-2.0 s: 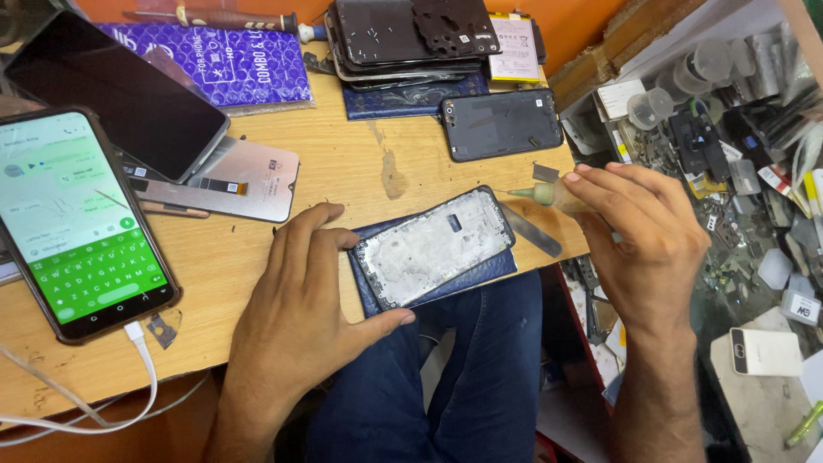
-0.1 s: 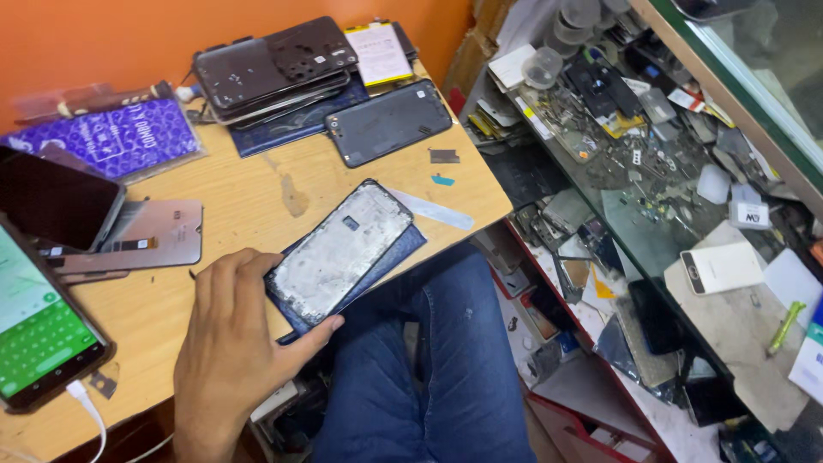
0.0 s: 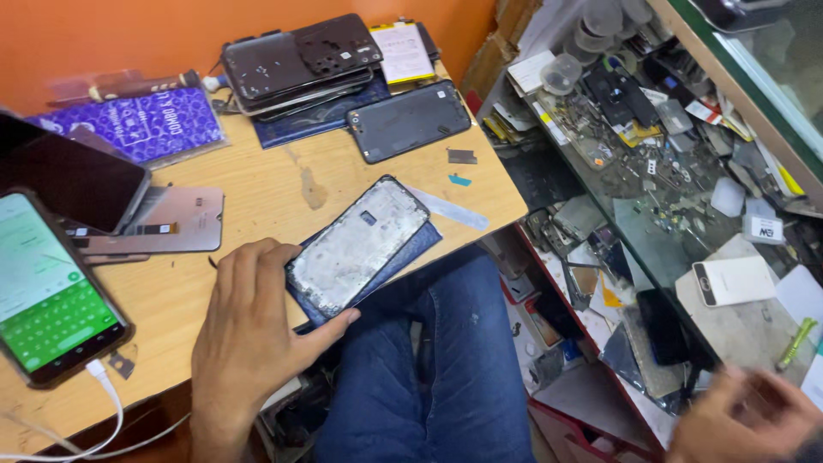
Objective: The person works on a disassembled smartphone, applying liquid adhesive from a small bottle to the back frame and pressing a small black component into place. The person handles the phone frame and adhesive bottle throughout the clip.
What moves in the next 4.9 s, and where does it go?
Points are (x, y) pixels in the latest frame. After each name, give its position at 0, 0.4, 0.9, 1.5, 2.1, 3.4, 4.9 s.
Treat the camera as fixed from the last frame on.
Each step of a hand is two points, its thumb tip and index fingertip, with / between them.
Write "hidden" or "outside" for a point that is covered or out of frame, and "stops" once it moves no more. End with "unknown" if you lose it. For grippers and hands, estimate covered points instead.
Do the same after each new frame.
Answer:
small flat black piece: (462, 157) (455, 157) (503, 224) (443, 178) (387, 168) stops
thin metal pry strip: (446, 208) (446, 208) (446, 208) (451, 172) stops
left hand: (347, 319)/(286, 248) (345, 329)/(282, 257) (352, 324)/(282, 265) (396, 321)/(315, 269) (404, 324)/(321, 251) (399, 322)/(326, 252) (398, 320)/(324, 253)
right hand: (723, 354)/(757, 353) (459, 176)/(452, 159) (504, 231)/(501, 219) (438, 185)/(443, 168) (380, 173)/(382, 161) (375, 170)/(380, 164) (378, 166)/(381, 163)

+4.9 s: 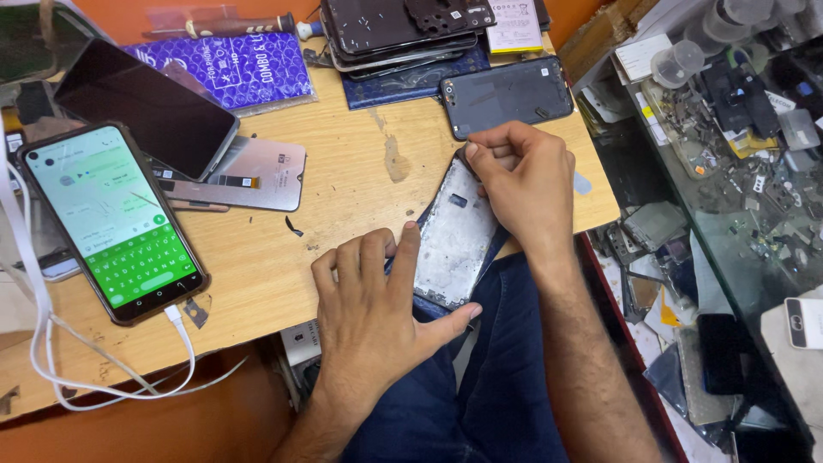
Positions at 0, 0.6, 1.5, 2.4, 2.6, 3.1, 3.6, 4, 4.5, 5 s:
small flat black piece: (464, 150) (461, 154) (460, 155) (457, 158) (457, 156) (453, 163) stops
right hand: (471, 145)/(474, 142) (469, 150)/(472, 144) (467, 150)/(470, 146) (465, 154)/(468, 147) (463, 156)/(467, 149) (460, 163)/(462, 155) stops

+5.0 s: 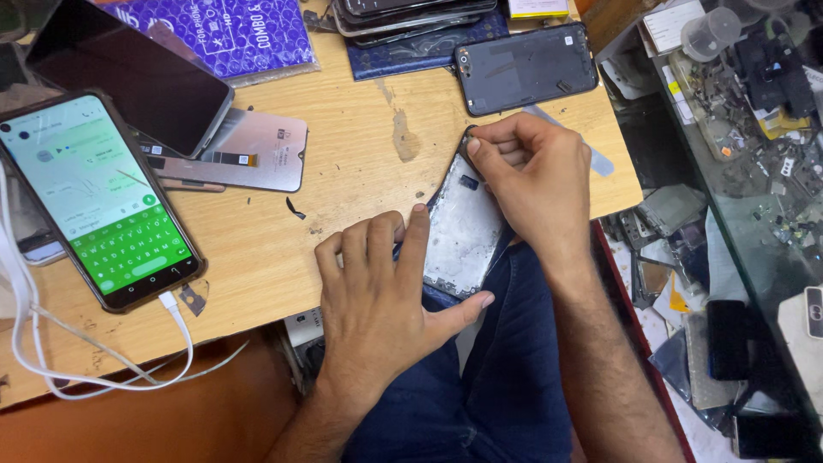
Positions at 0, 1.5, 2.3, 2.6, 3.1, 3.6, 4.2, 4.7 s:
small flat black piece: (467, 143) (466, 146) (463, 146) (461, 151) (458, 154) (453, 167) (452, 168) (444, 178)
right hand: (472, 141)/(476, 135) (471, 145)/(474, 140) (472, 145)/(474, 140) (467, 149)/(472, 147) (465, 154)/(470, 149) (461, 162)/(467, 156) (458, 166)/(462, 161) (453, 174)/(457, 166)

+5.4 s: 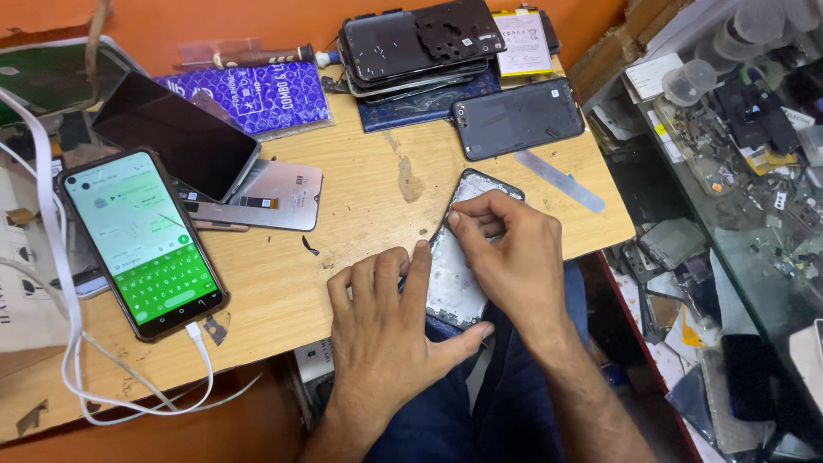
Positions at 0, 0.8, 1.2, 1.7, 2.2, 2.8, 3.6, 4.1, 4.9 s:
small flat black piece: (447, 216) (447, 223) (442, 233) (440, 236) (433, 254) stops
left hand: (484, 332)/(417, 249) (480, 340)/(406, 266) (473, 340)/(411, 276) (470, 340)/(411, 276) (464, 338)/(412, 273) (465, 339)/(411, 275) (464, 340)/(407, 281) (463, 339)/(408, 280) (459, 337)/(407, 281)
right hand: (454, 220)/(458, 212) (453, 222)/(459, 216) (448, 234)/(452, 226) (443, 239)/(449, 231) (438, 258)/(445, 249) (437, 258)/(443, 249) (436, 251)/(442, 246) (437, 254)/(443, 247) (434, 262)/(439, 257)

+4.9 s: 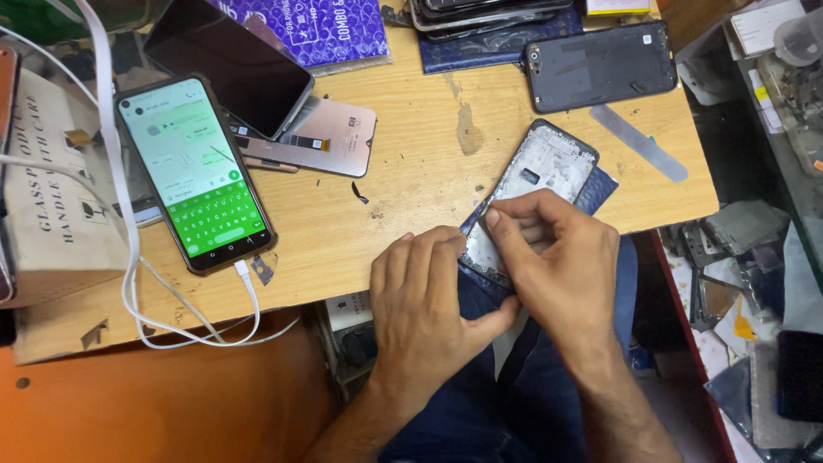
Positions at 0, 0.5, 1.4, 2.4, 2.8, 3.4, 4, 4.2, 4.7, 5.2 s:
silver and black phone frame: (527, 202) (528, 200) (531, 198) (534, 200) (537, 198) (535, 196) (532, 197) (533, 198) (532, 202) (546, 215)
small flat black piece: (486, 215) (475, 233) (470, 237) (472, 236) (473, 235) (471, 235) (466, 242) (463, 245) (485, 239) (582, 273)
left hand: (509, 299)/(463, 235) (514, 297)/(461, 234) (508, 288)/(461, 229) (504, 295)/(460, 233) (506, 294)/(454, 243) (508, 294)/(455, 245) (506, 290)/(454, 243) (506, 288)/(454, 243) (505, 295)/(453, 243) (533, 310)/(476, 251)
right hand: (492, 219)/(496, 215) (483, 230)/(487, 223) (477, 231)/(482, 223) (479, 238)/(484, 226) (481, 236)/(486, 224) (479, 235)/(483, 225) (473, 242)/(475, 235) (471, 245)/(476, 235) (497, 241)/(499, 231) (588, 284)/(584, 264)

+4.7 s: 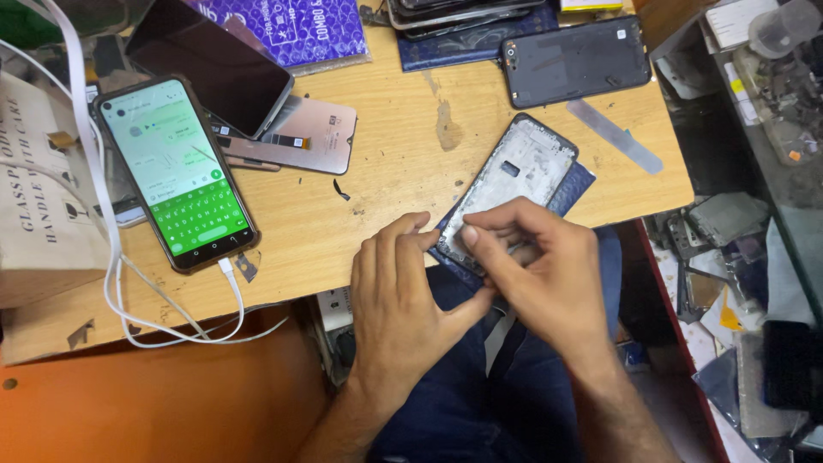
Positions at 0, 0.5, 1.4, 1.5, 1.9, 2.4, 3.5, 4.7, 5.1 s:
silver and black phone frame: (507, 194) (521, 206) (545, 213) (532, 210) (526, 173) (544, 164) (549, 179) (553, 177) (555, 173)
small flat black piece: (463, 231) (561, 264) (598, 165) (577, 138) (634, 183) (600, 179) (598, 171) stops
left hand: (484, 285)/(431, 236) (511, 300)/(453, 242) (529, 226)/(507, 168) (523, 220)/(489, 170) (513, 174)/(482, 151) (525, 178)/(532, 139) (516, 226)/(549, 147) stops
right hand: (474, 232)/(477, 223) (567, 274)/(564, 255) (603, 176)/(595, 169) (588, 142)/(583, 134) (638, 192)/(641, 178) (607, 193)/(619, 178) (606, 171)/(612, 173) stops

